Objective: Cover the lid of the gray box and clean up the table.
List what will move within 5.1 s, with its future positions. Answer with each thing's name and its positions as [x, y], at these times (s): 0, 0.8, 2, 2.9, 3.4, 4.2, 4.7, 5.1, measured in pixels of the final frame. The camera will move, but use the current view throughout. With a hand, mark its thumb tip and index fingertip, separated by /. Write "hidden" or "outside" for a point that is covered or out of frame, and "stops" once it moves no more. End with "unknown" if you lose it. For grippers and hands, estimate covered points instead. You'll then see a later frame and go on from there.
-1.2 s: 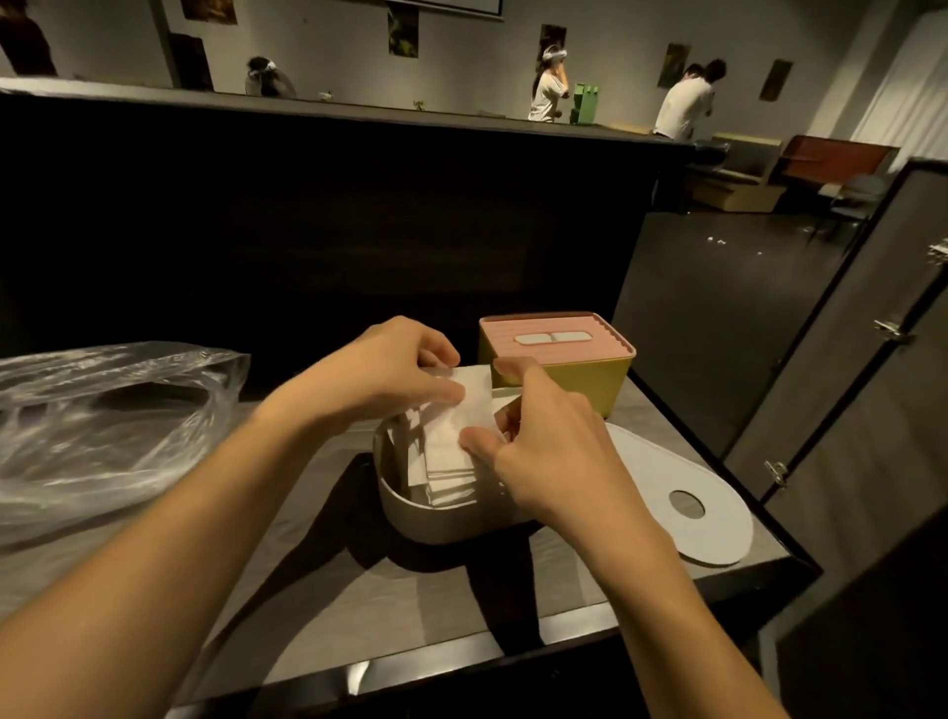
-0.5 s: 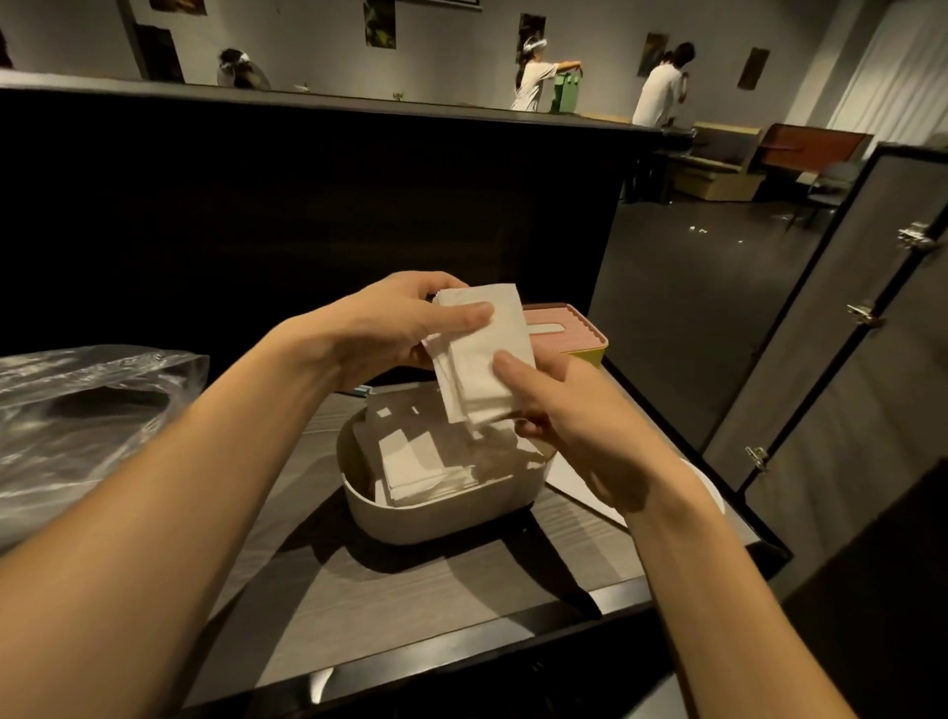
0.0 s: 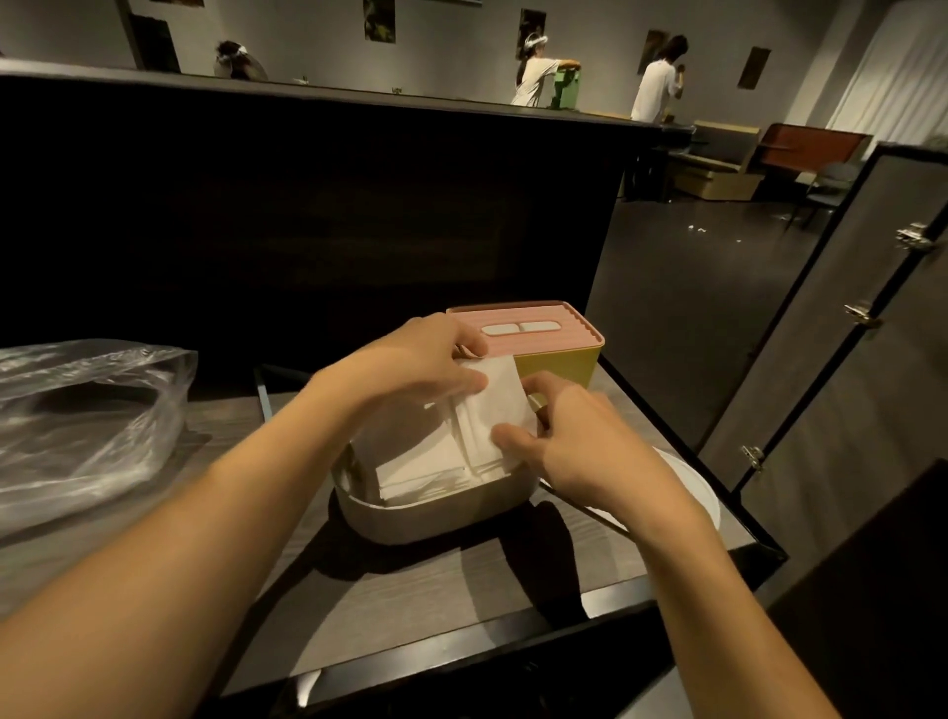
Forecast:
stack of white tissues: [492, 415] [474, 431] [478, 457] hidden hidden hidden hidden hidden
gray oval box: [436, 492] [436, 492] [436, 492] [436, 492] [436, 492] [429, 506] stops
light gray oval lid: [659, 486] [659, 486] [603, 465] [418, 432] [405, 430] [403, 447] [414, 449] [421, 457]
left hand: [486, 376]/[486, 347] [483, 375]/[474, 363] [498, 396]/[490, 408] [402, 333]/[401, 309] [342, 364]/[368, 347] [349, 386]/[364, 372] [386, 403]/[375, 378] [436, 414]/[431, 385]
right hand: [489, 425]/[505, 385] [479, 431]/[482, 417] [554, 494]/[593, 407] [432, 480]/[421, 343] [483, 371]/[479, 347] [458, 390]/[452, 370] [458, 391]/[461, 380] [436, 397]/[438, 374]

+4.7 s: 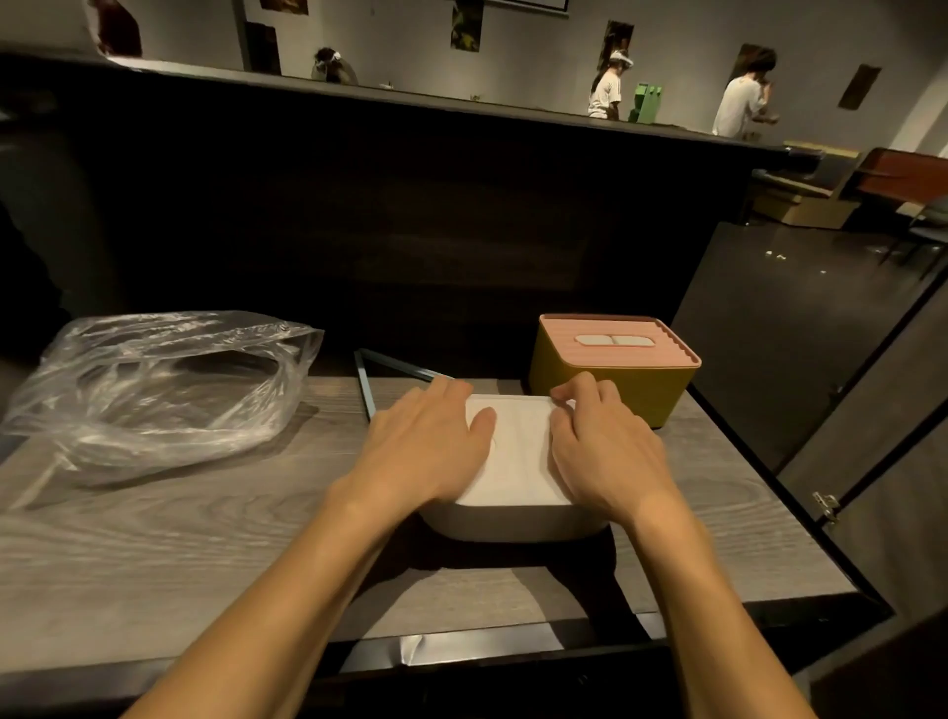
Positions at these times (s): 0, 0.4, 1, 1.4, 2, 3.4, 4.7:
gray oval box: [514, 511] [519, 513] [611, 509] [608, 501] stops
light gray oval lid: [517, 449] [524, 457] [615, 452] stops
clear plastic bag: [170, 388] [170, 388] [170, 388] [170, 388] [184, 390] [312, 390] outside
light blue sealing clip: [378, 371] [378, 371] [378, 371] [378, 371] [320, 392] [276, 376] outside
left hand: [488, 402]/[473, 377] [536, 418]/[527, 390] [606, 408]/[588, 401] [369, 352]/[368, 327] [260, 431]/[262, 399] [313, 378]/[347, 374] outside/[852, 708]
right hand: [555, 399]/[555, 389] [539, 402]/[536, 380] [633, 411]/[635, 388] [401, 385]/[408, 353] [333, 427]/[336, 418] [302, 431]/[396, 337] outside

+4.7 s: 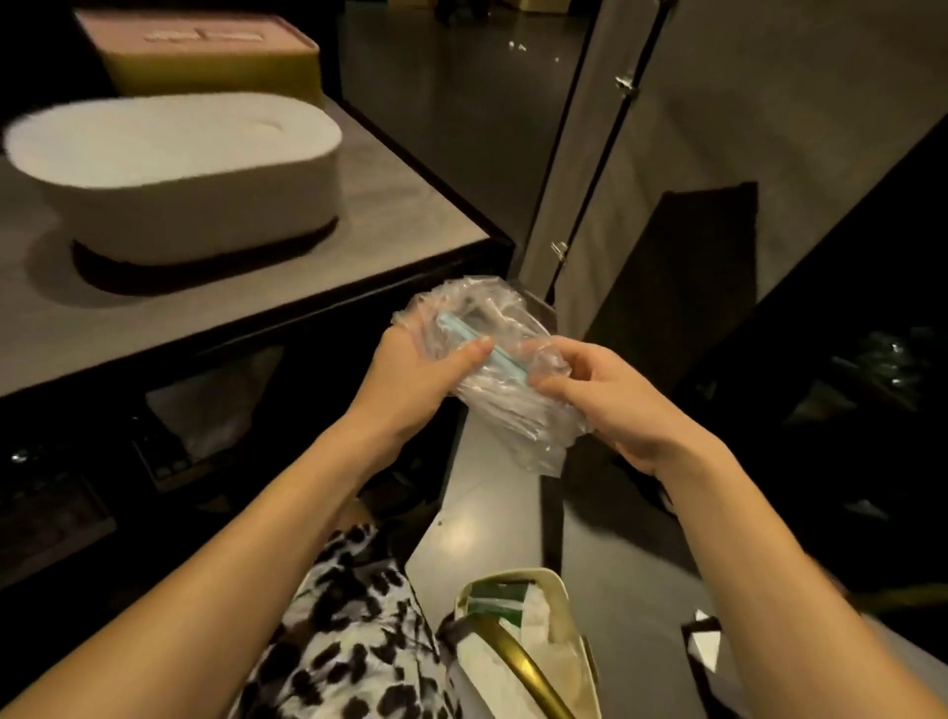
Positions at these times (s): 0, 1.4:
clear plastic bag: [496, 363] [540, 628]
light blue sealing clip: [483, 347] [529, 621]
left hand: [486, 345]/[479, 317] [532, 600]/[525, 612]
right hand: [526, 376]/[507, 352] [547, 633]/[552, 623]

